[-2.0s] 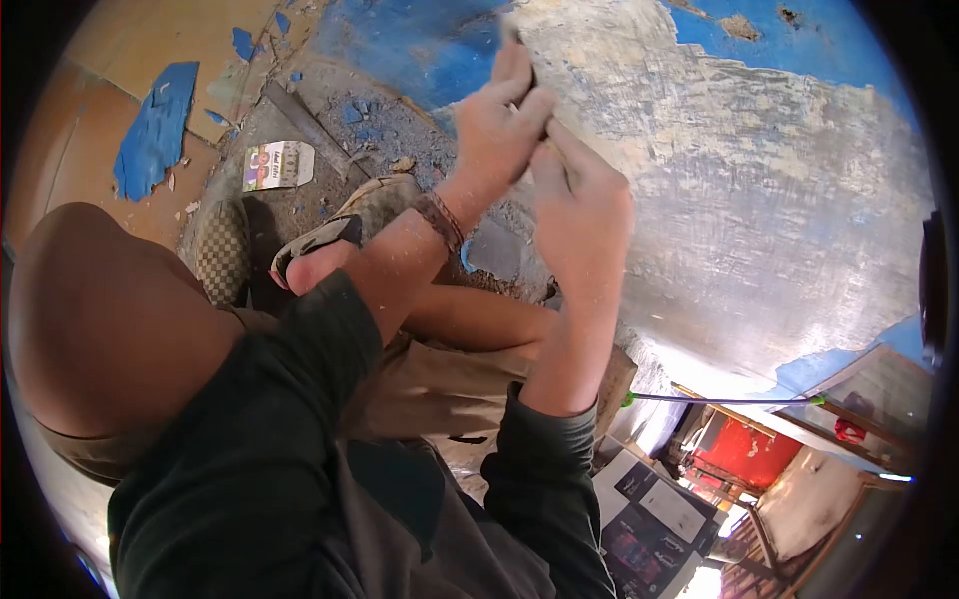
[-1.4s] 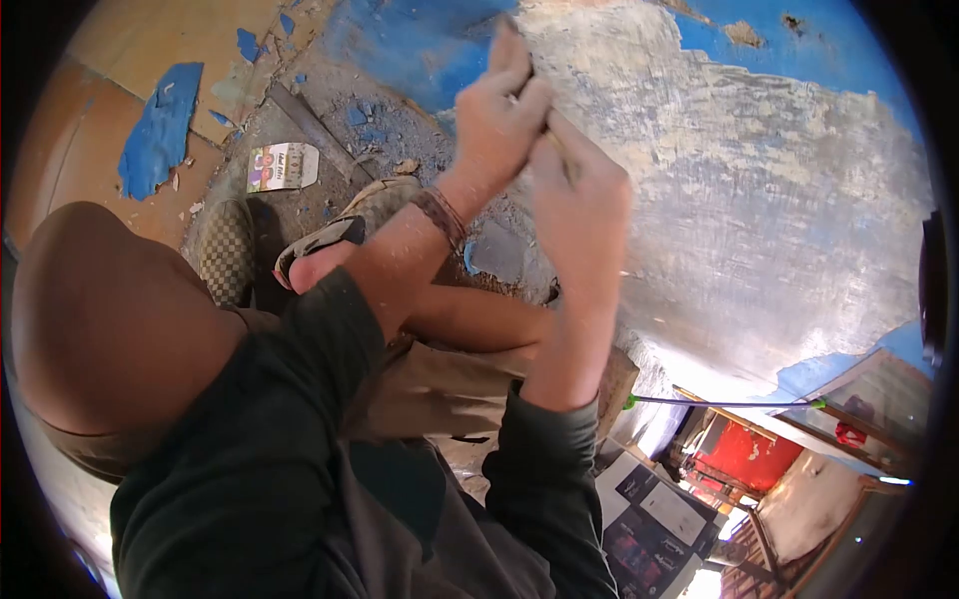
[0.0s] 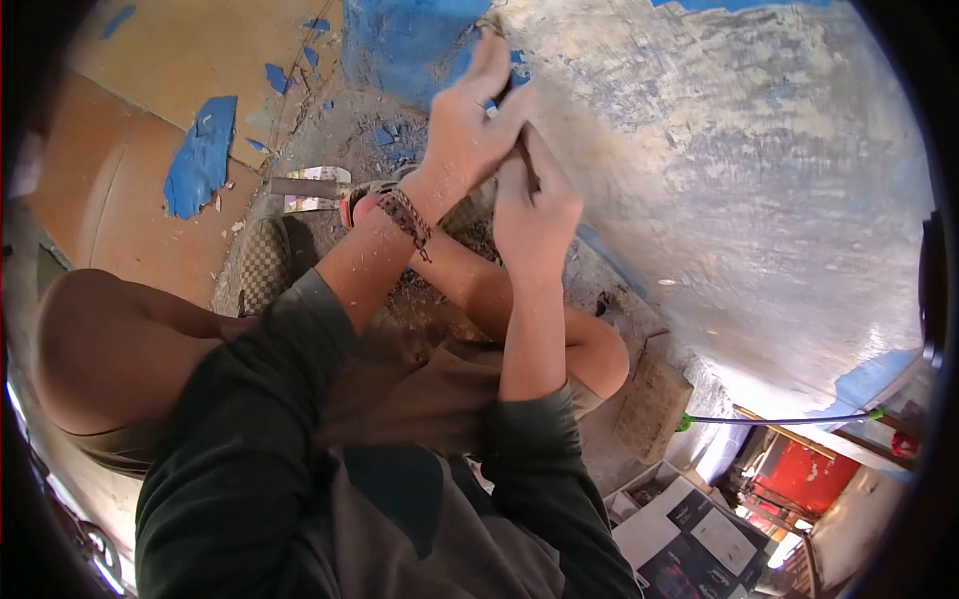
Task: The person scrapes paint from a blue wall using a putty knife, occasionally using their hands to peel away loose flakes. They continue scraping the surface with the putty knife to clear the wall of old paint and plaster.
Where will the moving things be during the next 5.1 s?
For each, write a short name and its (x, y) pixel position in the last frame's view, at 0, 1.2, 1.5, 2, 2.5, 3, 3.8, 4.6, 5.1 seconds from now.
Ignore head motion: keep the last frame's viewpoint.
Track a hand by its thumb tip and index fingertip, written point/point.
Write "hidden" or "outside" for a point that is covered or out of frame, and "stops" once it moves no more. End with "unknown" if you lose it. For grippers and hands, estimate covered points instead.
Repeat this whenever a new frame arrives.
putty knife with wooden handle: (512, 108) (636, 202) (580, 162) (546, 152) (516, 92) (506, 48) (496, 36) (499, 27) (518, 24)
left hand: (521, 85)/(504, 43) (442, 3)/outside outside (402, 100)/(447, 62) (525, 113)/(514, 70) (512, 73)/(513, 49) (494, 141)/(505, 51) (484, 156)/(505, 32) (482, 160)/(499, 21)
right hand: (513, 149)/(522, 112) (615, 248)/(626, 208) (573, 195)/(590, 163) (558, 186)/(563, 154) (537, 136)/(535, 108) (533, 61)/(550, 90) (506, 28)/(515, 80) (462, 7)/(462, 50) (540, 5)/(536, 83)

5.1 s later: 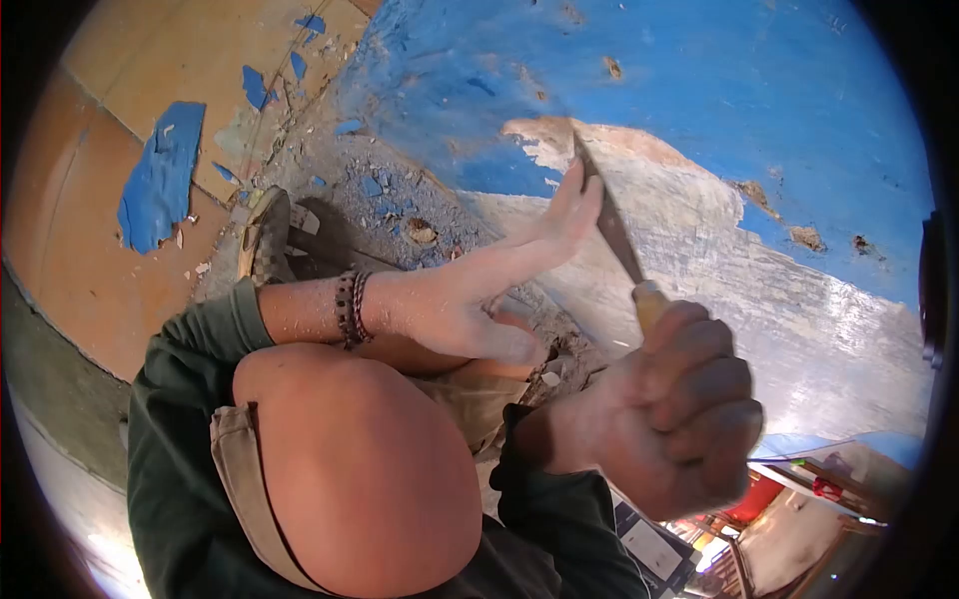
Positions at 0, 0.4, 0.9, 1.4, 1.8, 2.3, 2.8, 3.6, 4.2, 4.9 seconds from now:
putty knife with wooden handle: (631, 262) (722, 310) (746, 319) (711, 288) (573, 219) (589, 243) (578, 240) (585, 252) (590, 257) (553, 260)
left hand: (529, 341)/(588, 188) (592, 371)/(666, 217) (622, 386)/(706, 228) (604, 370)/(671, 205) (548, 317)/(545, 156) (533, 336)/(544, 172) (528, 328)/(540, 171) (524, 338)/(546, 184) (522, 343)/(567, 206) (531, 341)/(541, 199)
right hand: (695, 406)/(647, 430) (810, 462)/(755, 480) (826, 436)/(781, 459) (817, 422)/(759, 446) (651, 299)/(629, 298) (618, 306)/(599, 336) (622, 297)/(604, 325) (580, 306)/(578, 309) (619, 333)/(598, 348) (588, 302)/(592, 273)

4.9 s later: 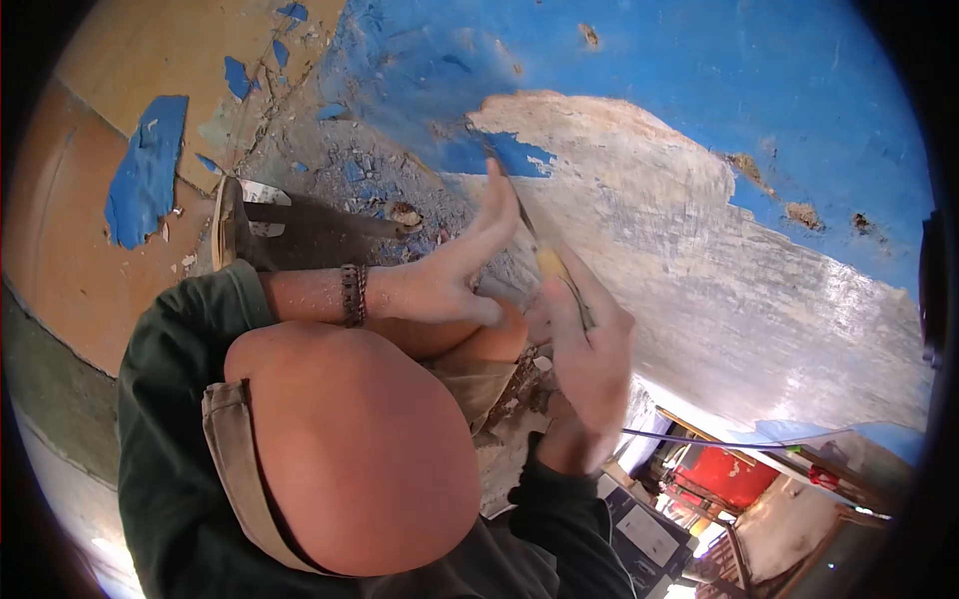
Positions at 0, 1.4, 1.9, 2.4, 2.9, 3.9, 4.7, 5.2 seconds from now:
putty knife with wooden handle: (535, 240) (546, 266) (555, 269) (571, 292) (564, 281) (554, 275) (545, 285) (511, 260)
long flat metal strip: (312, 219) (312, 219) (312, 219) (297, 207) (230, 172) (219, 158) stops
left hand: (514, 324)/(522, 177) (527, 329)/(537, 175) (525, 326)/(542, 184) (370, 228)/(381, 209) (313, 167)/(319, 146) (532, 319)/(552, 204) (512, 313)/(527, 198) (519, 331)/(522, 211)
right hand: (572, 283)/(577, 253) (557, 300)/(559, 248) (562, 308)/(564, 263) (576, 337)/(581, 299) (568, 329)/(570, 290) (568, 315)/(573, 278) (534, 307)/(540, 271) (518, 285)/(527, 253)

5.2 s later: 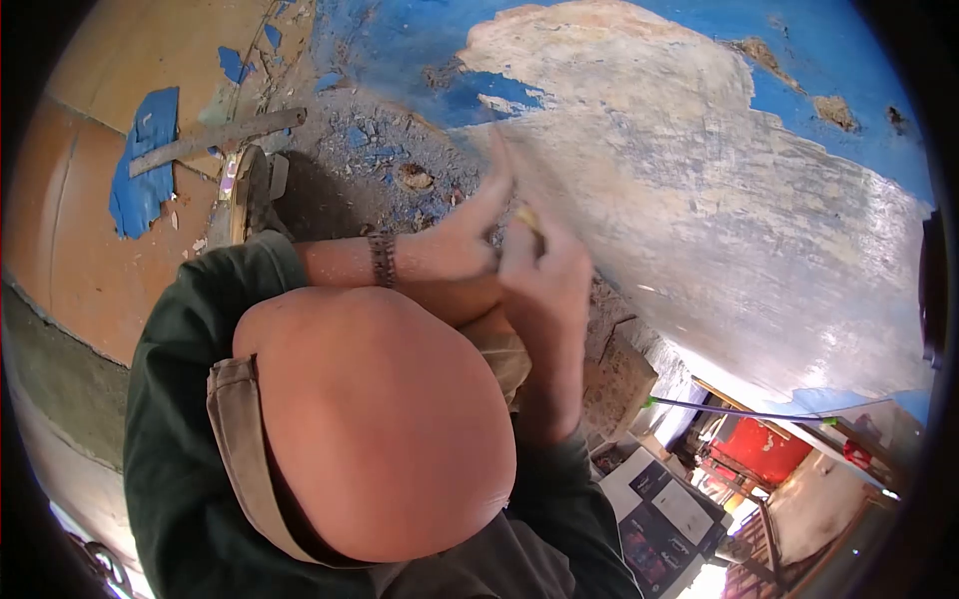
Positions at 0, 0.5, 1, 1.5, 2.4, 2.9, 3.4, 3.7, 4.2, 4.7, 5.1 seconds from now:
putty knife with wooden handle: (520, 202) (555, 229) (495, 193) (556, 228) (541, 220) (577, 218) (557, 211) (549, 200) (586, 209) (573, 225) (565, 221)
left hand: (535, 280)/(529, 151) (522, 255)/(538, 138) (505, 244)/(501, 141) (515, 251)/(540, 148) (506, 260)/(538, 137) (516, 262)/(552, 139) (517, 269)/(546, 130) (531, 279)/(545, 131) (529, 264)/(566, 134) (515, 264)/(565, 144) (518, 264)/(564, 144)
right hand: (529, 227)/(538, 195) (541, 249)/(550, 211) (509, 225)/(516, 189) (536, 245)/(545, 213) (551, 258)/(556, 224) (575, 255)/(580, 218) (568, 259)/(569, 215) (573, 249)/(572, 211) (595, 242)/(585, 209) (581, 250)/(576, 221) (576, 258)/(575, 223)

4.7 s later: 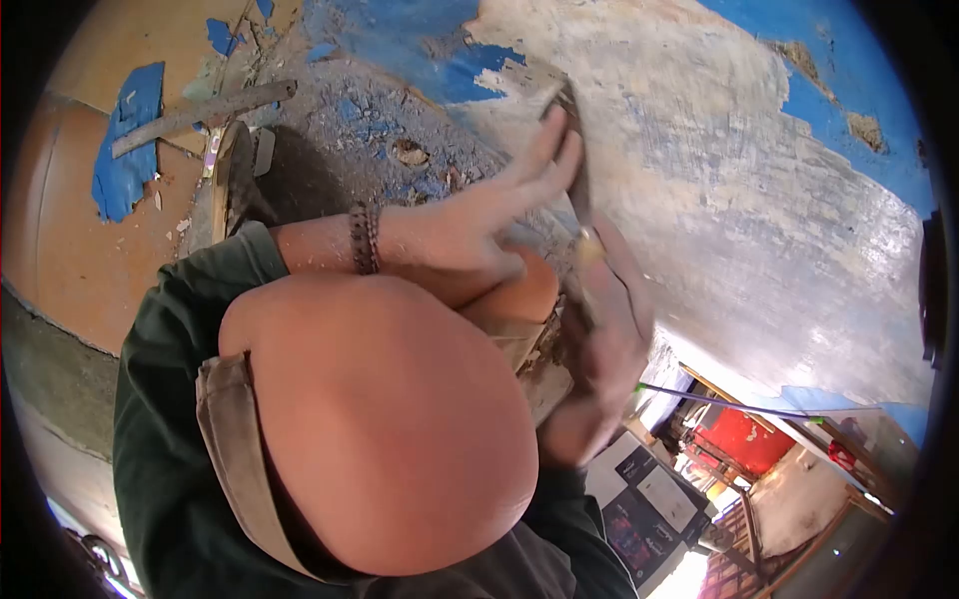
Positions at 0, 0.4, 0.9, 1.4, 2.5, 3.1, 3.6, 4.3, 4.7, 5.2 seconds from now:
putty knife with wooden handle: (581, 213) (572, 208) (570, 219) (553, 195) (567, 191) (562, 187) (542, 184) (549, 186) (505, 153) (532, 182)
left hand: (516, 250)/(577, 127) (520, 250)/(576, 127) (505, 243)/(574, 133) (506, 233)/(563, 118) (509, 242)/(549, 106) (512, 233)/(540, 92) (502, 230)/(547, 92) (510, 228)/(545, 89) (507, 210)/(508, 74) (489, 223)/(526, 96)
right hand: (589, 240)/(583, 209) (583, 248)/(582, 211) (566, 254)/(567, 222) (566, 242)/(566, 206) (563, 225)/(568, 185) (559, 224)/(561, 185) (548, 234)/(557, 191) (556, 227)/(557, 187) (522, 195)/(526, 159) (534, 219)/(540, 183)

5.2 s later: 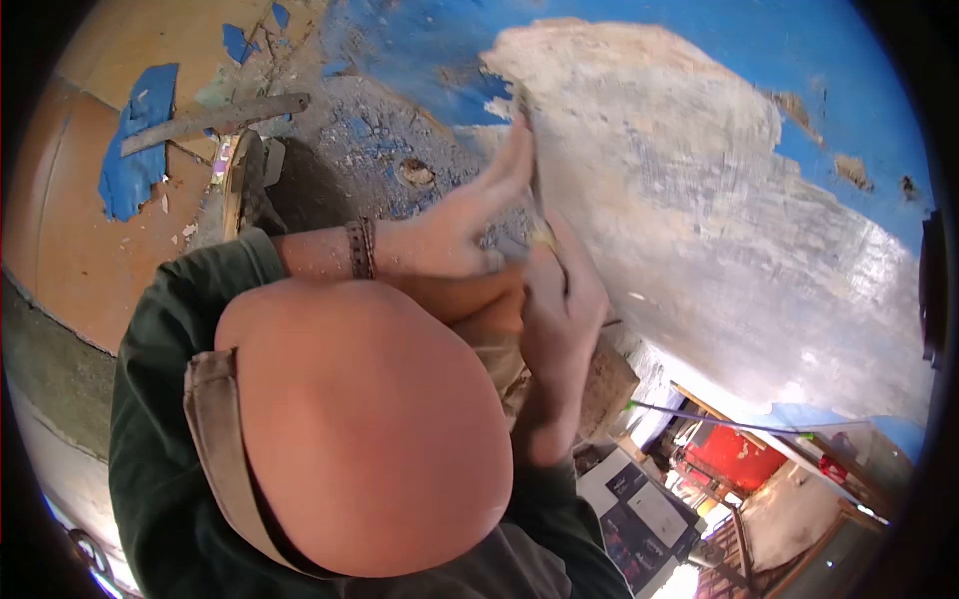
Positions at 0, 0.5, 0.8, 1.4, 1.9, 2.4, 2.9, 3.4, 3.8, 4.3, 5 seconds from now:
putty knife with wooden handle: (538, 210) (526, 212) (522, 205) (513, 204) (522, 208) (526, 212) (486, 179) (531, 218) (525, 212) (495, 193) (509, 213)
left hand: (495, 246)/(536, 128) (504, 244)/(526, 126) (505, 242)/(527, 130) (492, 243)/(522, 125) (496, 240)/(530, 124) (495, 233)/(520, 118) (473, 216)/(496, 97) (485, 226)/(509, 112) (495, 248)/(527, 141) (482, 232)/(499, 117) (479, 226)/(498, 113)
right hand: (539, 245)/(545, 211) (531, 240)/(538, 209) (531, 240)/(535, 209) (530, 236)/(534, 208) (527, 240)/(530, 210) (518, 234)/(524, 204) (496, 212)/(500, 186) (521, 235)/(525, 203) (523, 243)/(528, 211) (505, 226)/(511, 194) (503, 233)/(510, 201)

